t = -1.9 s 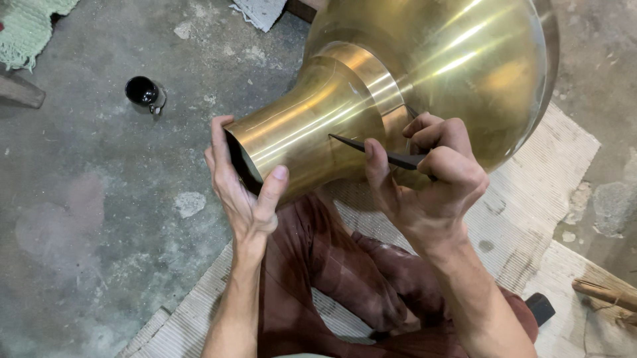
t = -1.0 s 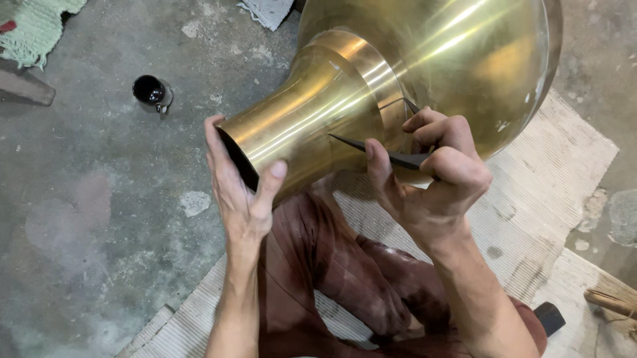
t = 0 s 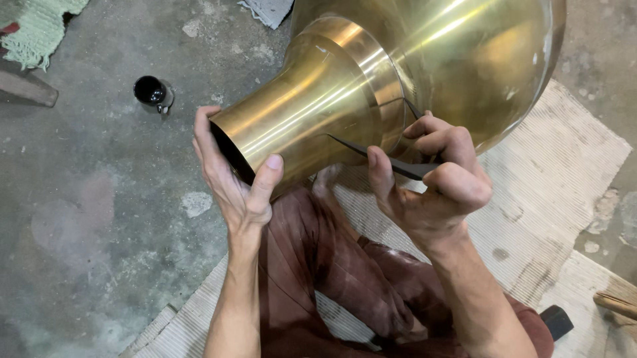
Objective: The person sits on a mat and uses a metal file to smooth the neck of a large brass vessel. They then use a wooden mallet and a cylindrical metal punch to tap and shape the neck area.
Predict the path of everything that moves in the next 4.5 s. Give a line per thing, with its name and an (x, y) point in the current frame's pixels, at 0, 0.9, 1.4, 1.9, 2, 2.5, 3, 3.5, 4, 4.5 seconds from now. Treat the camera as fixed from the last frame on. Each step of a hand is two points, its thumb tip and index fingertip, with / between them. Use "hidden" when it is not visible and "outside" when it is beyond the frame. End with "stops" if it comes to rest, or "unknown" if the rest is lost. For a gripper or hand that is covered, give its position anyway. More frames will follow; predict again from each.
large brass vessel: (400, 66) (404, 63) (400, 67) (397, 70) (396, 71) (397, 65) (426, 79) (432, 106) (434, 117) (443, 160)
black metal dividers: (402, 166) (414, 154) (408, 171) (406, 181) (404, 183) (500, 160) (595, 113) hidden hidden hidden
left hand: (276, 160)/(213, 111) (298, 177)/(209, 116) (289, 171)/(212, 116) (287, 173)/(208, 117) (286, 174)/(209, 119) (279, 174)/(204, 111) (292, 212)/(226, 138) (276, 220)/(236, 134) (272, 219)/(235, 136) (265, 216)/(230, 142)
right hand: (368, 151)/(427, 179) (376, 145)/(455, 152) (375, 154)/(434, 176) (375, 161)/(444, 182) (370, 167)/(440, 188) (488, 136)/(583, 144) (634, 49)/(625, 58) (553, 93)/(555, 95) (490, 54)/(498, 53) (518, 133)/(531, 132)

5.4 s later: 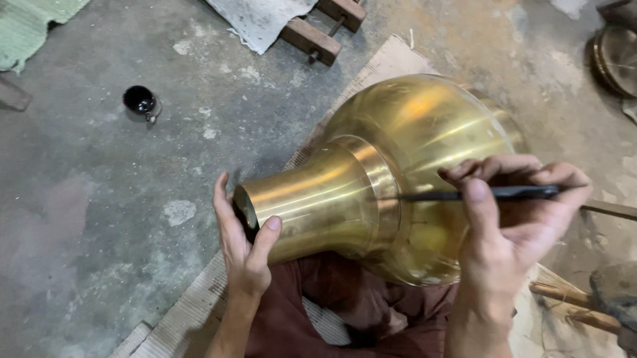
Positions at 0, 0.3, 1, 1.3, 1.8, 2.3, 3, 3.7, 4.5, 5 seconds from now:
large brass vessel: (398, 184) (397, 181) (398, 182) (399, 181) (399, 181) (399, 180) (400, 177) (400, 173) (395, 161) (395, 153)
black metal dividers: (488, 193) (459, 189) (398, 210) (394, 212) (392, 208) (390, 221) (388, 227) (391, 240) (384, 222) (383, 216)
left hand: (275, 220)/(223, 173) (276, 221)/(226, 174) (283, 221)/(232, 177) (284, 222)/(237, 177) (291, 248)/(250, 173) (284, 242)/(245, 177) (285, 237)/(239, 180) (280, 237)/(234, 183) (279, 240)/(231, 176) (279, 233)/(226, 174)
right hand: (480, 186)/(533, 189) (445, 174)/(505, 178) (371, 199)/(433, 194) (363, 204)/(427, 199) (365, 197)/(423, 190) (364, 209)/(424, 212) (362, 215)/(424, 226) (364, 229)/(430, 239) (359, 209)/(418, 214) (356, 206)/(418, 215)

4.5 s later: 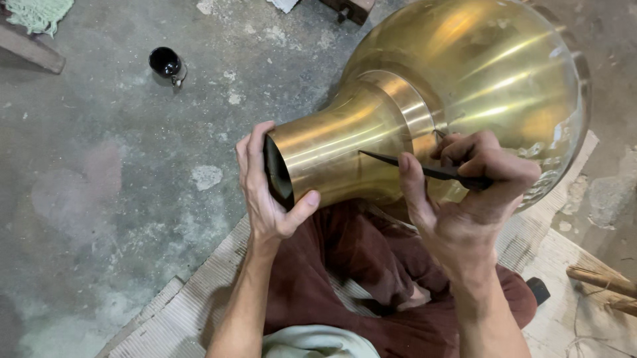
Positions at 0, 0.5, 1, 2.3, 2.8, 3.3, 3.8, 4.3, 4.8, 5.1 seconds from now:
large brass vessel: (442, 111) (443, 102) (433, 91) (422, 79) (420, 79) (416, 79) (410, 76) (407, 64) stops
black metal dividers: (430, 171) (429, 165) (426, 164) (412, 154) (410, 156) (408, 162) (402, 158) (394, 131) (396, 137) (400, 137)
left hand: (316, 193)/(267, 129) (316, 185)/(262, 126) (311, 174)/(254, 121) (295, 163)/(242, 117) (291, 163)/(240, 120) (286, 156)/(238, 117) (273, 143)/(232, 112) (274, 142)/(217, 95) stops
right hand: (402, 159)/(470, 160) (398, 156)/(469, 162) (398, 153)/(470, 154) (383, 147)/(451, 147) (383, 144)/(448, 149) (380, 146)/(444, 155) (372, 147)/(437, 150) (363, 120)/(429, 119) (367, 122)/(432, 128) (370, 121)/(437, 129)

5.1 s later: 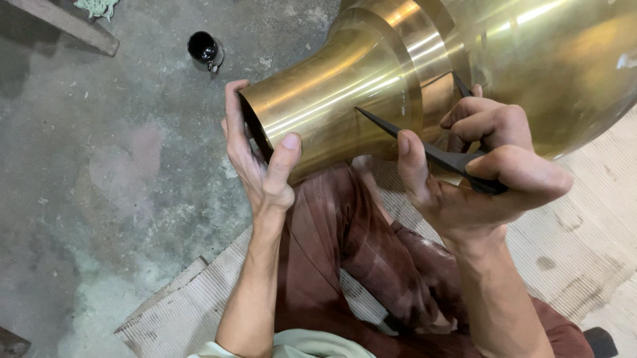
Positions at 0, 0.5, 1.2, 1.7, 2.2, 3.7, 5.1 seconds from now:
large brass vessel: (462, 55) (459, 59) (447, 61) (446, 55) (445, 51) (478, 101) (484, 114)
black metal dividers: (438, 157) (439, 161) (431, 168) (431, 168) (431, 169) outside outside
left hand: (292, 143)/(243, 89) (290, 139)/(246, 91) (277, 120)/(238, 75) (278, 118)/(237, 72) (282, 116)/(232, 74) (439, 302)/(378, 236) (431, 326)/(394, 206)
right hand: (404, 132)/(489, 155) (406, 142)/(492, 161) (399, 144)/(464, 168) (397, 144)/(458, 176) (402, 148)/(469, 173) outside (459, 291)/(429, 254)

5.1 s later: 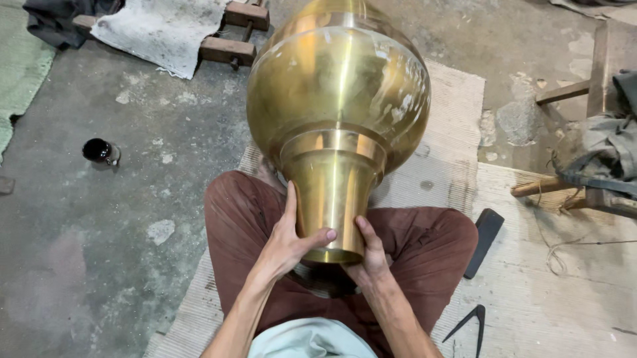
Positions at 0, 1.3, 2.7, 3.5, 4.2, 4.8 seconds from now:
large brass vessel: (336, 114) (339, 150) (314, 148) (332, 147) (363, 160) (385, 190)
left hand: (335, 236)/(288, 184) (323, 294)/(286, 223) (216, 289)/(213, 282) (348, 267)/(304, 221) (229, 109)/(230, 100) (248, 62)/(245, 23)
right hand: (359, 219)/(338, 212) (367, 297)/(364, 254) (439, 339)/(453, 332) (308, 340)/(342, 259) (317, 295)/(368, 240) (411, 287)/(426, 280)

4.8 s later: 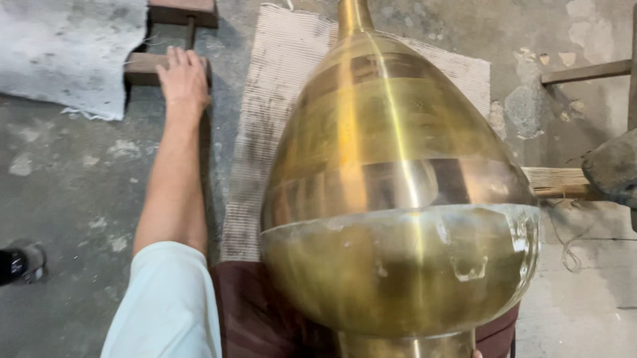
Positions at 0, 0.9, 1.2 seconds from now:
large brass vessel: (396, 209) (336, 189) (332, 187)
left hand: (209, 87)/(193, 31) (450, 339)/(450, 281) (451, 349)/(452, 290)
right hand: (453, 332)/(464, 317) outside/(383, 338) outside

